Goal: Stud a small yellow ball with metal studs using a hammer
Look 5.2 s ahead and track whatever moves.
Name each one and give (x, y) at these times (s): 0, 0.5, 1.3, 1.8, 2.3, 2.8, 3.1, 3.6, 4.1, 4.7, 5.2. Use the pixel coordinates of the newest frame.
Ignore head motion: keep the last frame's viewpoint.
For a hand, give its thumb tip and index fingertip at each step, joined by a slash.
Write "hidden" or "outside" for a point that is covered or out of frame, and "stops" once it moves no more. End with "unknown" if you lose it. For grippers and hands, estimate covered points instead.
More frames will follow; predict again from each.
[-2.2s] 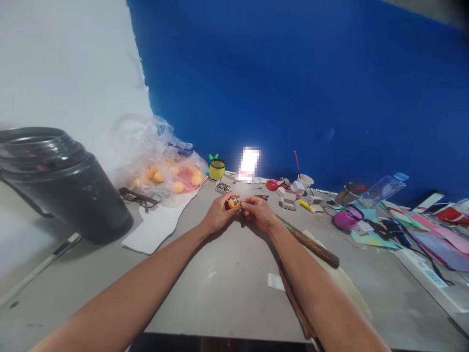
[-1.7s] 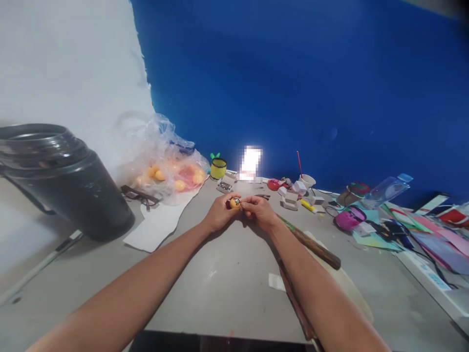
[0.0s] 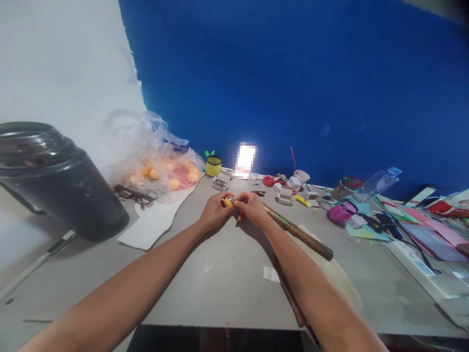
small yellow ball: (229, 201) (226, 198) (223, 197) (223, 195) (227, 200) (226, 194) (221, 196) (213, 194) (207, 190) stops
claw hammer with wooden handle: (290, 227) (288, 223) (276, 209) (276, 204) (276, 206) (289, 223) (288, 223) (289, 223) hidden hidden (289, 224)
left hand: (233, 208)/(235, 201) (232, 204)/(231, 190) (231, 202)/(229, 194) (230, 201)/(229, 193) (232, 204)/(232, 197) (231, 197)/(232, 190) (227, 196)/(228, 192) (217, 186)/(216, 189) (209, 183)/(211, 184) (208, 174)/(213, 184) (206, 172)/(213, 184)
right hand: (229, 203)/(235, 204) (252, 203)/(259, 201) (243, 192)/(247, 190) (244, 189)/(248, 187) (241, 191)/(245, 191) (255, 199)/(257, 195) (255, 200)/(259, 199) (253, 195)/(256, 192) (227, 181)/(225, 183) (220, 183)/(221, 182) (222, 182)/(222, 183)

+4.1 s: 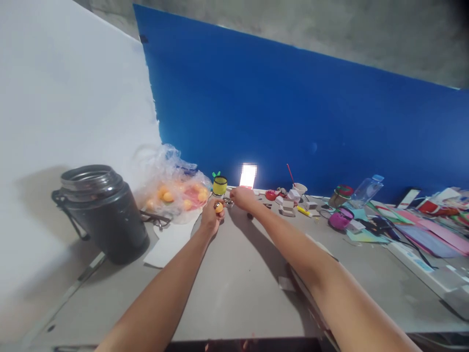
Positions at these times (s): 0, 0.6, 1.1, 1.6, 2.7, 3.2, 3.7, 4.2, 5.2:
small yellow ball: (219, 207) (221, 207) (221, 207) (235, 212) (247, 218) stops
left hand: (220, 201)/(221, 202) (219, 192)/(223, 201) (218, 191)/(223, 201) (238, 209)/(239, 205) (254, 223)/(252, 213) (254, 225)/(251, 215) stops
right hand: (234, 198)/(232, 200) (228, 200)/(229, 199) (230, 199)/(230, 200) (243, 222)/(247, 222) (254, 218)/(253, 218) (253, 220)/(253, 221) stops

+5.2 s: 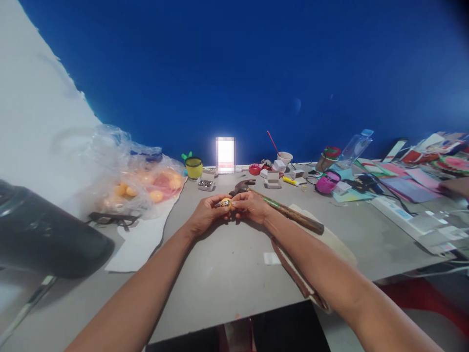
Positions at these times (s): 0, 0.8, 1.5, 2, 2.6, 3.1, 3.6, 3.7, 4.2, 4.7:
small yellow ball: (226, 203) (225, 203) (226, 202) (223, 198) (215, 199) (217, 199) (218, 197) (219, 197) (222, 206) (202, 196)
claw hammer with wooden handle: (281, 208) (281, 208) (281, 208) (279, 207) (267, 198) (271, 192) (277, 200) (277, 203) (278, 206) (277, 208)
left hand: (232, 209)/(232, 199) (231, 209)/(232, 198) (233, 208)/(233, 199) (229, 204)/(227, 192) (222, 202)/(223, 197) (223, 205)/(222, 196) (224, 206)/(222, 192) (224, 205)/(222, 191) (229, 210)/(229, 205) (204, 191)/(203, 191)
right hand: (230, 205)/(231, 204) (229, 204)/(231, 205) (227, 204)/(231, 203) (249, 197)/(254, 194) (241, 189)/(241, 184) (244, 183)/(245, 182) (250, 189)/(248, 182) (249, 193)/(248, 187) (250, 195)/(249, 195) (232, 186)/(232, 189)

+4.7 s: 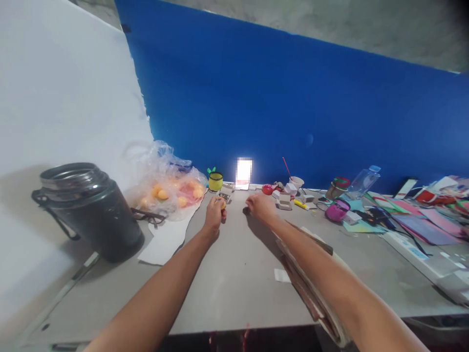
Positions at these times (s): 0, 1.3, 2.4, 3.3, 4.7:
small yellow ball: (223, 206) (222, 202) (245, 214) (245, 214) (240, 210)
left hand: (225, 202)/(224, 202) (223, 197)/(221, 200) (252, 221)/(249, 210) (254, 222)/(250, 211) (247, 216)/(244, 205)
right hand: (249, 201)/(248, 204) (218, 186)/(222, 180) (252, 215)/(252, 215) (252, 216)/(252, 217) (263, 214)/(267, 211)

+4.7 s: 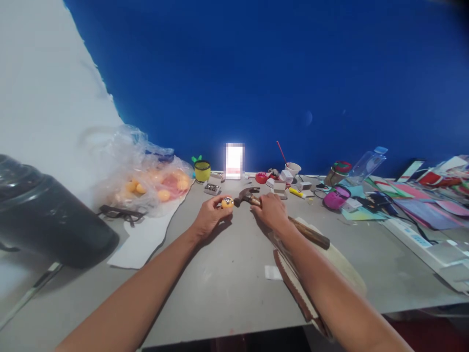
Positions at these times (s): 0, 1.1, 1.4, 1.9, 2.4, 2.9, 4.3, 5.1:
small yellow ball: (227, 203) (222, 202) (221, 202) (221, 199) (220, 204) (214, 205) stops
claw hammer with wooden handle: (283, 216) (280, 202) (278, 200) (285, 216) stops
left hand: (234, 209)/(232, 197) (228, 206)/(224, 199) (228, 207)/(223, 198) (228, 202)/(225, 192) (225, 201)/(224, 200) (221, 197)/(217, 200) (219, 195)/(219, 193) (216, 188)/(219, 199)
right hand: (254, 205)/(259, 202) (254, 194)/(253, 189) (252, 194)/(252, 192) (259, 204)/(258, 200) (257, 202)/(259, 196) (256, 206)/(257, 199) stops

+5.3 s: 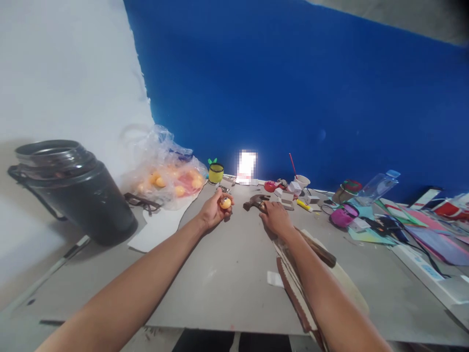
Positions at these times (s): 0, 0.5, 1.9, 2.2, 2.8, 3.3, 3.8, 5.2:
claw hammer with wooden handle: (290, 228) (291, 230) (282, 215) (281, 211) (284, 217) (290, 229) stops
left hand: (225, 187)/(230, 198) (235, 204)/(231, 202) (240, 213)/(241, 206) (238, 213)/(238, 212) (241, 216)/(239, 214) (232, 204)/(230, 206) (228, 190)/(225, 191) (223, 190)/(223, 191)
right hand: (262, 214)/(264, 206) (262, 215)/(263, 206) (259, 202)/(261, 203) (258, 203)/(259, 204) (260, 204)/(259, 197) (261, 213)/(261, 208) (257, 211)/(260, 209) (257, 215)/(260, 209)

